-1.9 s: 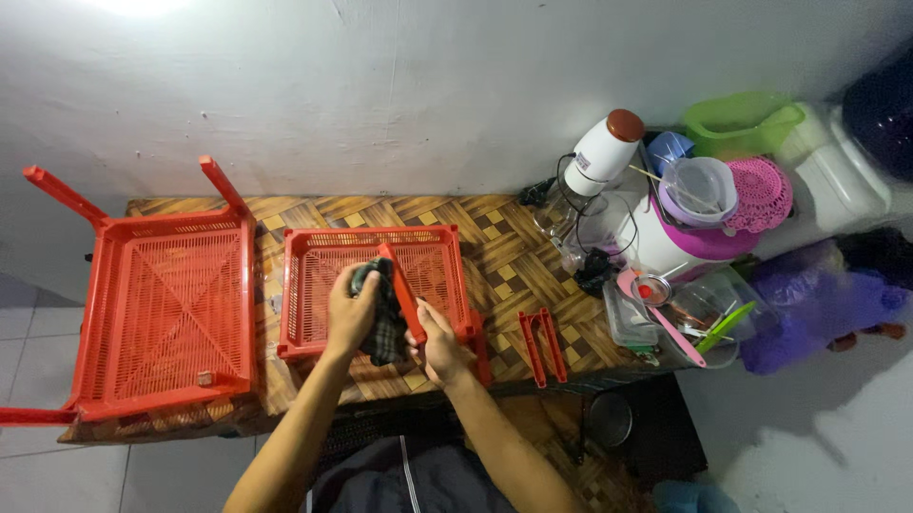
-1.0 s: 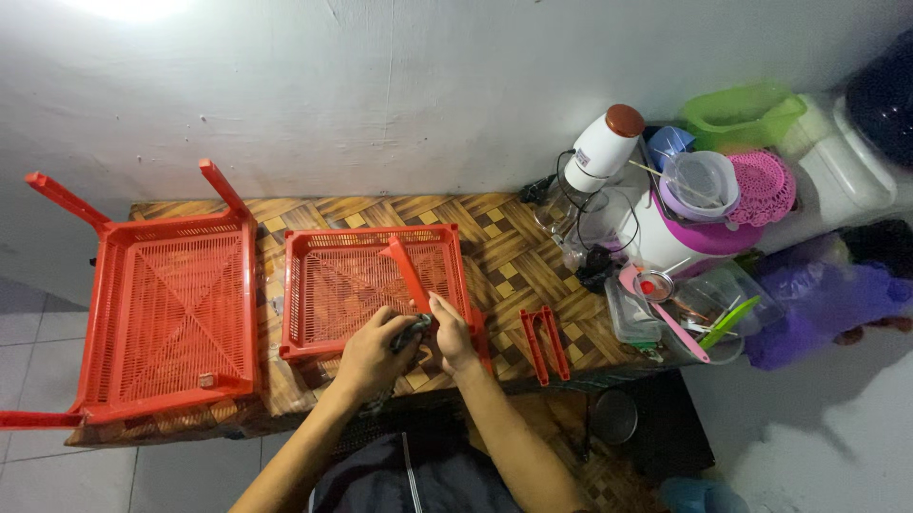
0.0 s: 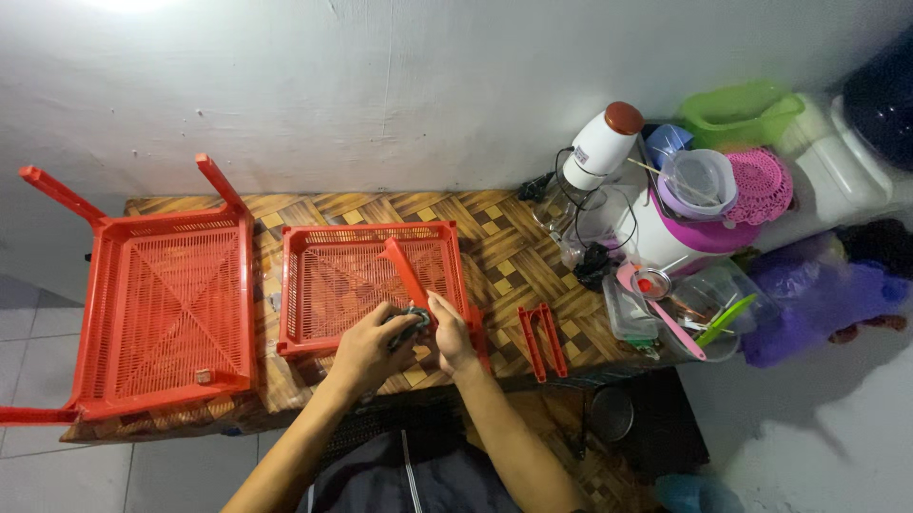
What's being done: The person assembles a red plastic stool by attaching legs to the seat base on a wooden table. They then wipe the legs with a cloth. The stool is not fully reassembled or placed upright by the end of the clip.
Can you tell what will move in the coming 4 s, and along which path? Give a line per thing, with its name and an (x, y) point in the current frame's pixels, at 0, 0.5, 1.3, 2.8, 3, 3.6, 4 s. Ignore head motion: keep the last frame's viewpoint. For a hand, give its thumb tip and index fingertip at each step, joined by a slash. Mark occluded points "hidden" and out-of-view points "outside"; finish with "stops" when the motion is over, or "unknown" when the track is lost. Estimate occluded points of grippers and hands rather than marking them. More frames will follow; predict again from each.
red plastic leg: (409, 281) (403, 299) (408, 282) (408, 289) (411, 287) (419, 272) (419, 282)
dark green plaid cloth: (407, 329) (367, 301) (404, 317) (390, 286) (398, 295) (419, 336) (393, 328)
left hand: (412, 343)/(414, 317) (372, 281)/(368, 262) (412, 331)/(409, 305) (399, 294)/(396, 272) (409, 307)/(403, 282) (425, 351)/(428, 324) (399, 322)/(398, 303)
right hand: (435, 298)/(417, 290) (417, 317)/(406, 302) (430, 298)/(412, 286) (422, 301)/(406, 284) (424, 299)/(409, 281) (433, 290)/(420, 277) (431, 294)/(419, 282)

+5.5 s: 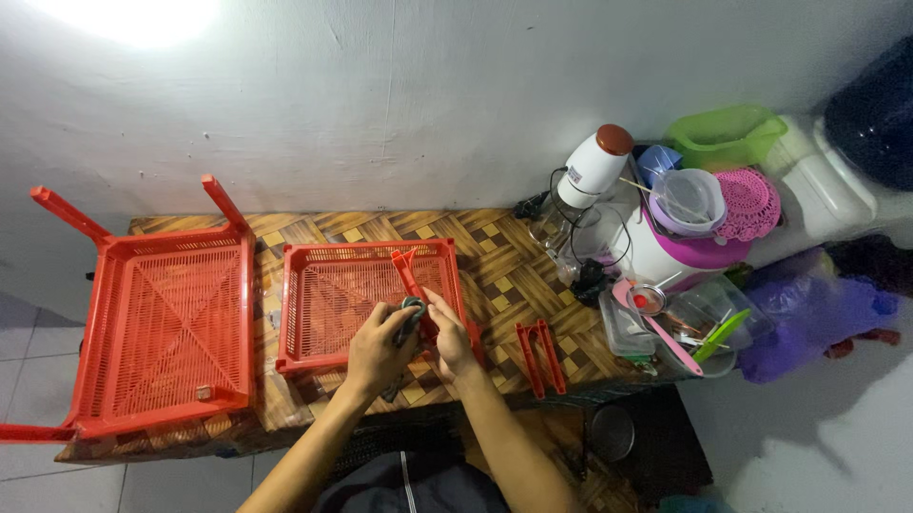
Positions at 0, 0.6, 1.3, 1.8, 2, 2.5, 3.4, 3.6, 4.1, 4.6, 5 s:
red plastic leg: (415, 294) (417, 294) (401, 293) (395, 302) (396, 299) (407, 322) (372, 297) (373, 295) (320, 288) (364, 314) (373, 339)
dark green plaid cloth: (407, 325) (406, 346) (396, 328) (372, 304) (387, 315) (351, 363) (390, 352) (394, 349) (436, 326) (382, 315) (405, 297)
left hand: (416, 331)/(415, 307) (417, 349)/(416, 326) (406, 330)/(402, 306) (382, 304)/(376, 280) (399, 325)/(393, 299) (380, 337)/(377, 310) (373, 303)/(382, 303) (374, 299)/(382, 296) (322, 286)/(327, 286) (353, 304)/(366, 281) (361, 330)/(372, 303)
right hand: (433, 305)/(420, 288) (432, 301)/(421, 285) (413, 319)/(416, 288) (402, 322)/(409, 292) (407, 323)/(415, 291) (404, 331)/(415, 286) (387, 355)/(413, 309) (388, 354)/(392, 323) (446, 326)/(449, 288) (386, 333)/(385, 299) (402, 299)/(409, 282)

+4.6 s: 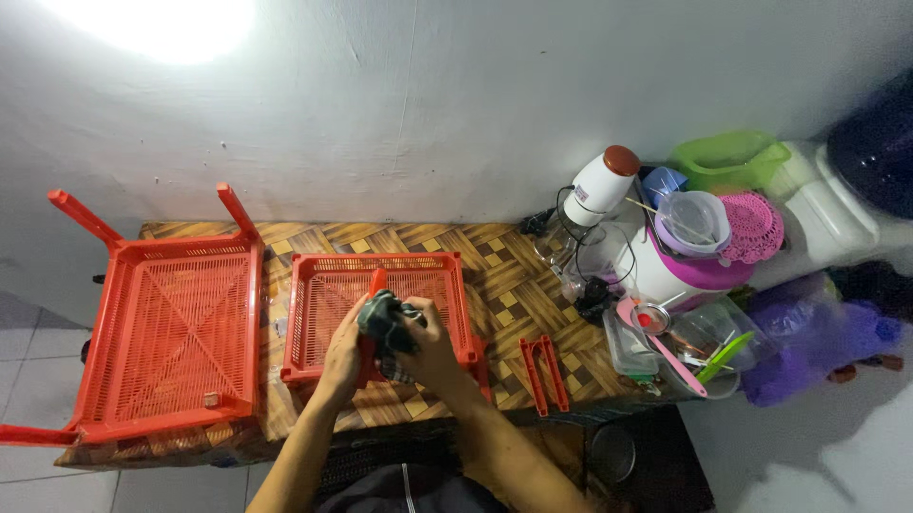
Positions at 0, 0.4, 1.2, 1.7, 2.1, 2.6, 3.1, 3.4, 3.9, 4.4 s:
red plastic leg: (369, 326) (377, 351) (385, 354) (364, 319) (385, 335) (373, 334) (343, 306) (332, 315) (330, 329) (342, 339)
dark green plaid cloth: (388, 328) (410, 311) (412, 325) (398, 350) (399, 340) (406, 332) (384, 364) (387, 386) (425, 393) (471, 357)
left hand: (359, 315)/(373, 294) (366, 342)/(377, 316) (379, 339)/(395, 323) (352, 315)/(368, 306) (374, 329)/(389, 325) (360, 327)/(376, 319) (338, 307)/(355, 315) (324, 311)/(343, 312) (324, 324)/(339, 327) (338, 336)/(351, 339)
right hand: (391, 346)/(392, 311) (406, 313)/(415, 296) (407, 328)/(414, 310) (395, 363)/(404, 337) (392, 348)/(402, 328) (403, 334)/(409, 321) (385, 376)/(382, 353) (390, 398)/(391, 375) (432, 395)/(436, 377) (483, 358)/(486, 351)

